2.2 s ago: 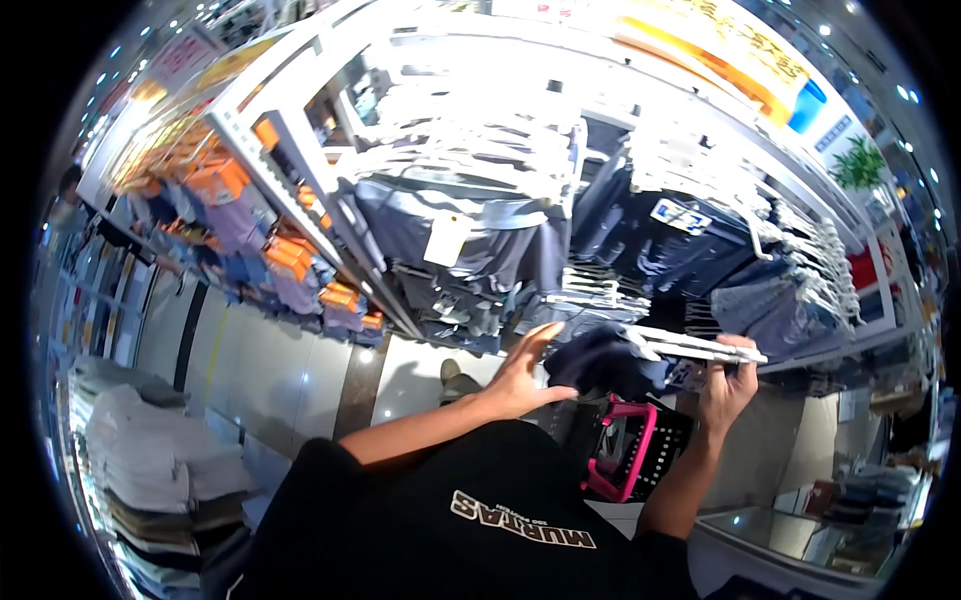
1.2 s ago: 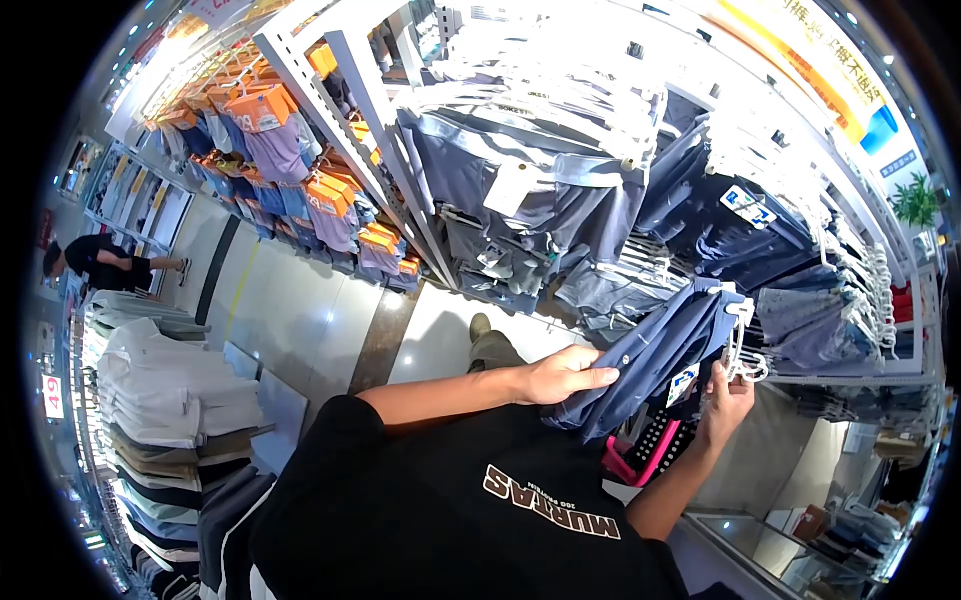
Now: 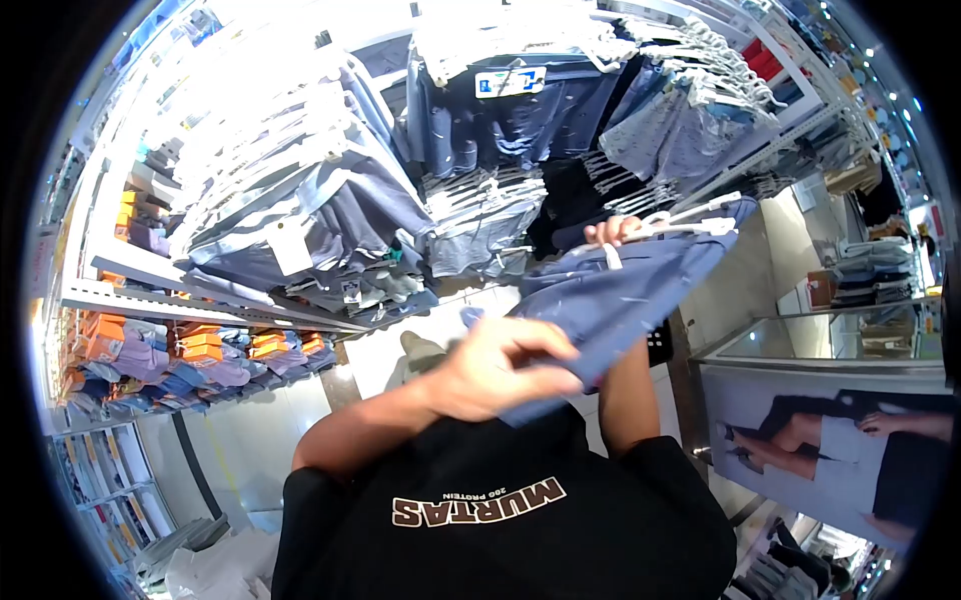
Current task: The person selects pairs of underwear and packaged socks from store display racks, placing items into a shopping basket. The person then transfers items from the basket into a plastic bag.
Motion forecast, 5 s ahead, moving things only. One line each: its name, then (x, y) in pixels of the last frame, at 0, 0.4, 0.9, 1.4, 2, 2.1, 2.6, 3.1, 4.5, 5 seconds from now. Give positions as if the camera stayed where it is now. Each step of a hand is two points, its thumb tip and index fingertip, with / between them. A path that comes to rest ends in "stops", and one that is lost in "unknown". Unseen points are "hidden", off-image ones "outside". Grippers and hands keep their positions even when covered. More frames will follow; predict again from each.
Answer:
navy underwear on white hangers: (623, 297) (632, 309) (541, 228) (551, 146) (526, 146) (522, 149) (522, 141) (525, 154) (548, 157) (548, 157)
black shopping basket with pink handle: (658, 343) (658, 343) (658, 343) (658, 343) (658, 343) (658, 343) (658, 343) (658, 343) (705, 305) (748, 287)
left hand: (571, 377)/(577, 364) (621, 401)/(627, 392) (521, 283)/(521, 260) (543, 162)/(516, 152) (497, 160)/(480, 153) (489, 176)/(462, 158) (482, 146)/(464, 108) (487, 168)/(455, 104) (653, 319)/(657, 312) (716, 319)/(714, 308)
right hand: (660, 231)/(629, 232) (664, 234)/(629, 242) (602, 192)/(605, 179) (608, 86)/(609, 76) (563, 79)/(568, 47) (575, 74)/(578, 43) (582, 71)/(571, 42) (579, 73)/(562, 34) (657, 328)/(665, 333) (720, 322)/(724, 321)

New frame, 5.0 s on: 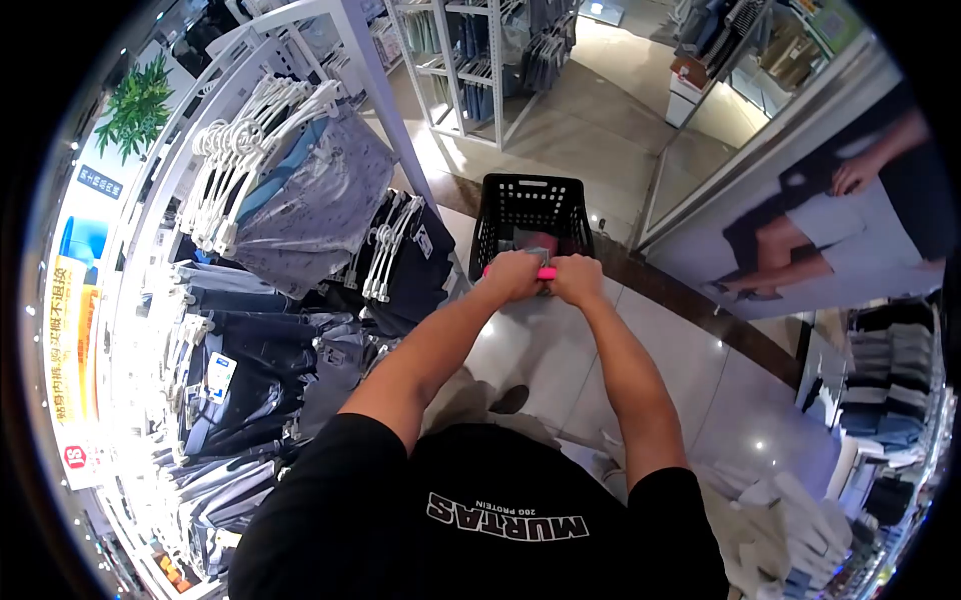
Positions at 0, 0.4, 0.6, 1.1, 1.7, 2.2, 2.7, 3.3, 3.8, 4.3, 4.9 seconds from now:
black shopping basket with pink handle: (532, 228) (512, 187) (493, 166) (453, 139) (405, 105) (369, 98) (326, 102) (293, 116) (268, 136) (247, 167) (217, 203)
left hand: (540, 283)/(532, 271) (554, 229)/(549, 220) (552, 190)/(548, 185) (519, 134)/(509, 133) (436, 105)/(428, 110) (395, 97)/(388, 103) (354, 90)/(349, 95) (325, 87)/(321, 92) (306, 102)/(304, 106) (277, 116)/(275, 120) (235, 158)/(235, 164)
right hand: (550, 281)/(555, 272) (563, 219)/(568, 217) (563, 182)/(566, 179) (521, 128)/(523, 125) (440, 97)/(442, 93) (401, 86)/(402, 84) (357, 80)/(359, 78) (323, 82)/(325, 81) (304, 96)/(301, 97) (271, 115)/(270, 116) (224, 160)/(223, 159)

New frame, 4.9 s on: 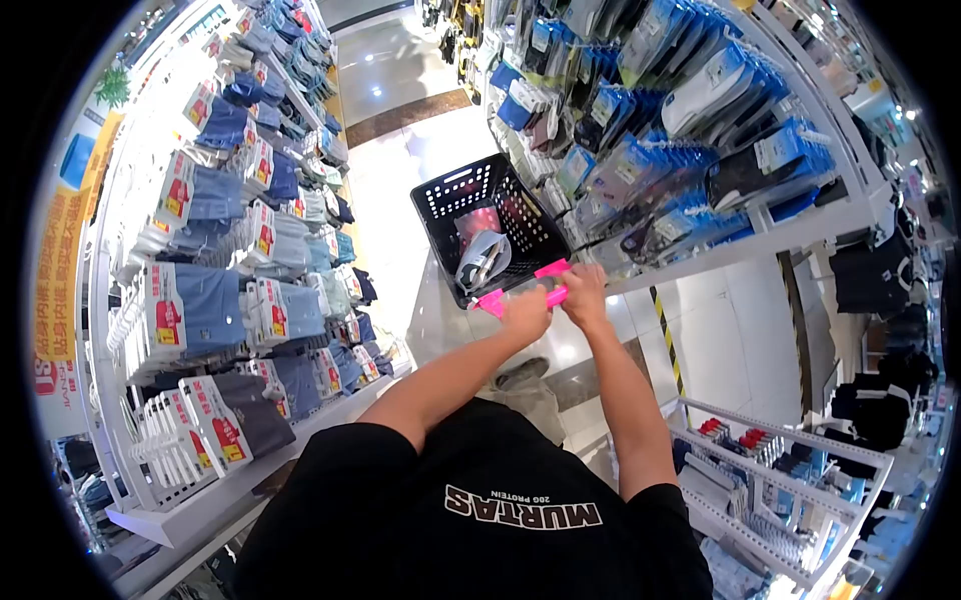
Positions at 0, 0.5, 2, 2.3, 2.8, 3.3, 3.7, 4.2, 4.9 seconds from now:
black shopping basket with pink handle: (485, 228) (483, 174) (475, 118) stops
left hand: (548, 305)/(538, 300) (494, 217)/(484, 213) (550, 151)/(552, 144) (612, 102)/(614, 96) outside outside outside outside (584, 160)/(588, 163)
right hand: (560, 286)/(566, 285) (521, 209)/(520, 190) (666, 184)/(676, 186) (665, 184)/(672, 186) (667, 166)/(673, 169) (660, 177)/(667, 179) (667, 168)/(674, 171) (706, 188)/(715, 191) (747, 171)/(781, 199)

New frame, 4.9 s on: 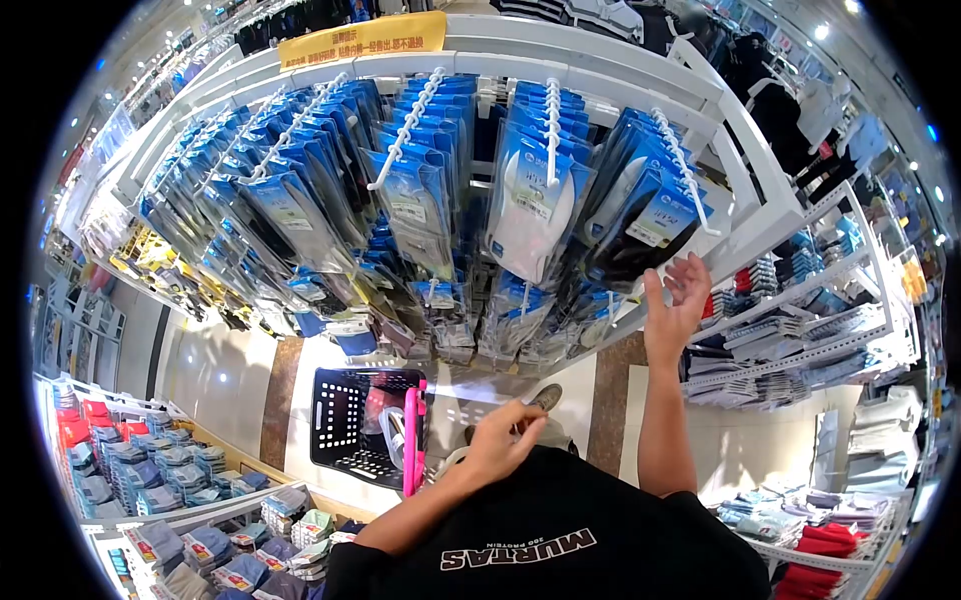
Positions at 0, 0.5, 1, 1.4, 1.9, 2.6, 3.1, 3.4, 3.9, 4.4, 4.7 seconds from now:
black socks in blue-topped packet: (649, 228) (629, 226) (659, 312) (664, 321) (667, 374) (657, 320) (648, 230) stops
black socks in blue-topped packet: hidden hidden hidden hidden hidden hidden (592, 318) (592, 318) (571, 332) (596, 397) (557, 393)
left hand: (540, 424)/(539, 416) (535, 397)/(533, 393) (552, 354)/(572, 348) (626, 399)/(633, 375) (633, 460)/(639, 403) (511, 419)/(510, 412) (425, 403)/(415, 389) (423, 405)/(416, 388) (424, 406)/(416, 390) (463, 405)/(450, 382) (517, 436)/(518, 410)
right hand: (650, 273)/(689, 256) (635, 267)/(640, 265) (709, 310)/(708, 323) (710, 326)/(711, 335) (703, 328)/(671, 323) (709, 292)/(691, 297) (663, 249)/(673, 245) (632, 311)/(650, 295) (594, 327)/(604, 324) (630, 359)/(629, 347) (627, 346)/(612, 333)

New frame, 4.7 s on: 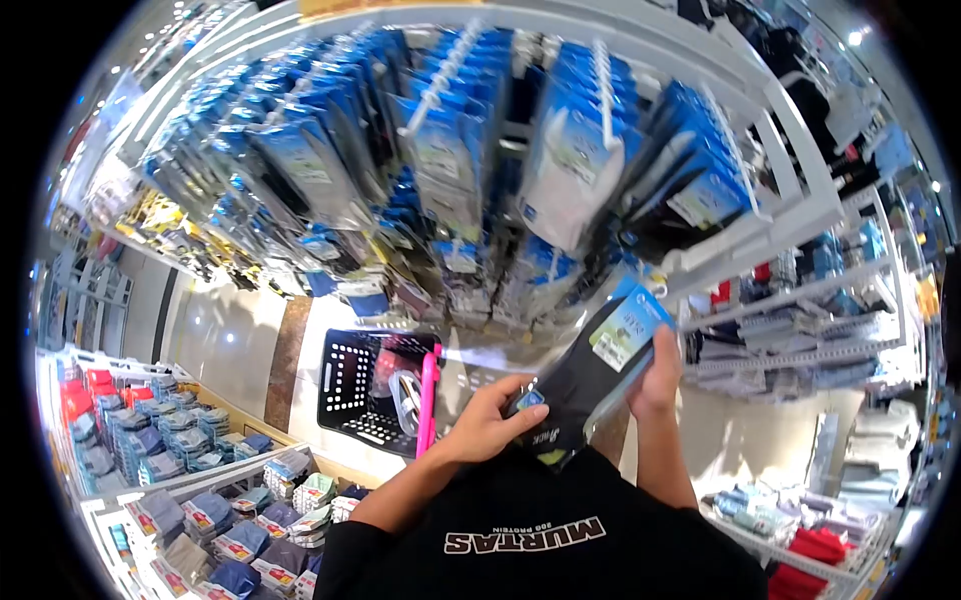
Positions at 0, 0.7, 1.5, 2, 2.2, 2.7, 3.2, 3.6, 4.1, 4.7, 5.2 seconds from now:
black shopping basket with pink handle: (377, 390) (377, 390) (377, 390) (384, 387) (377, 389) (360, 392) (363, 390) (363, 390) (363, 390) (363, 390) (347, 392)
black socks in blue-topped packet: (592, 371) (584, 334) (647, 357) (620, 309) (615, 297) stops
gray socks in blue-topped packet: (539, 285) (539, 285) (539, 285) (539, 285) (539, 285) (538, 293) (543, 347) (553, 363) (589, 369) (565, 327) (543, 285)
left hand: (542, 412)/(543, 384) (545, 412)/(532, 374) (512, 414)/(508, 393) (445, 385)/(435, 358) (435, 386)/(428, 357) (412, 381)/(403, 354) (465, 364)/(451, 343) (541, 393)/(546, 388) (585, 447)/(590, 400) (423, 375)/(417, 365) (404, 379)/(389, 361)
right hand: (659, 326)/(643, 310) (638, 321)/(602, 317) (666, 342)/(655, 356) (631, 311)/(634, 322) (627, 326)/(633, 331) (549, 293)/(585, 272) (562, 320)/(559, 318) (592, 315)/(581, 314) (590, 340)/(548, 336) (579, 312)/(588, 316) (561, 303)/(572, 296)

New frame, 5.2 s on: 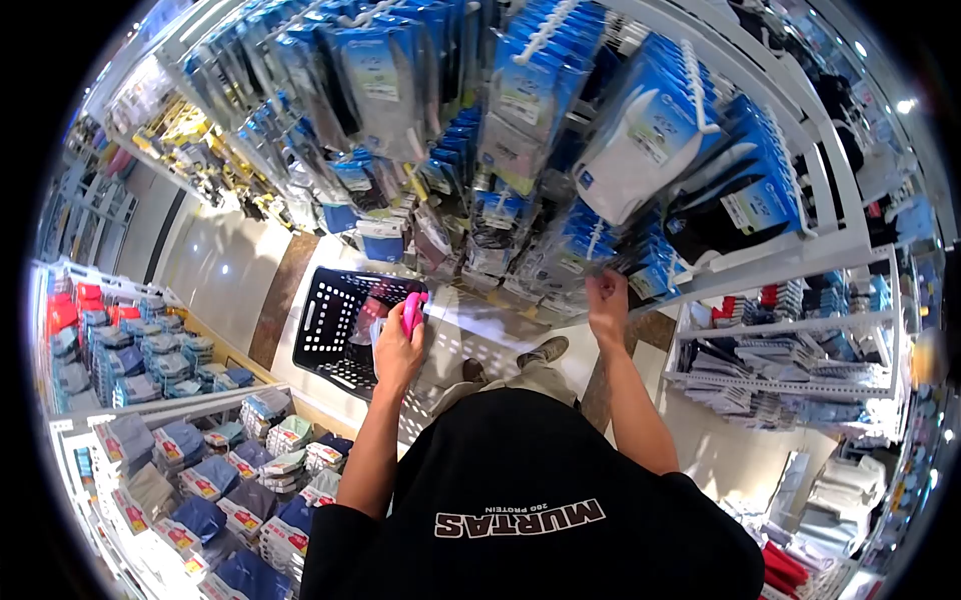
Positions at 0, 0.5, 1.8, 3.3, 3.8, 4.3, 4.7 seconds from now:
black shopping basket with pink handle: (356, 328) (333, 330) (344, 307) (344, 307) (298, 299) (276, 309) (248, 297)
short black socks in blue-topped packet: (494, 222) (494, 222) (508, 299) (517, 239) (500, 216) stops
dark socks with yellow header: hidden hidden hidden hidden (433, 201) (422, 206) (409, 225)
left hand: (419, 325)/(405, 303) (397, 320)/(387, 297) (503, 339)/(502, 345) (462, 365)/(453, 359) (333, 314)/(316, 302) (324, 325)/(313, 303) (295, 306)/(283, 288)
right hand: (590, 277)/(601, 273) (509, 272)/(536, 241) (522, 262)/(512, 261) (527, 232)/(534, 227) (517, 254)/(541, 228) (419, 215)/(437, 202) (414, 228)/(420, 219)

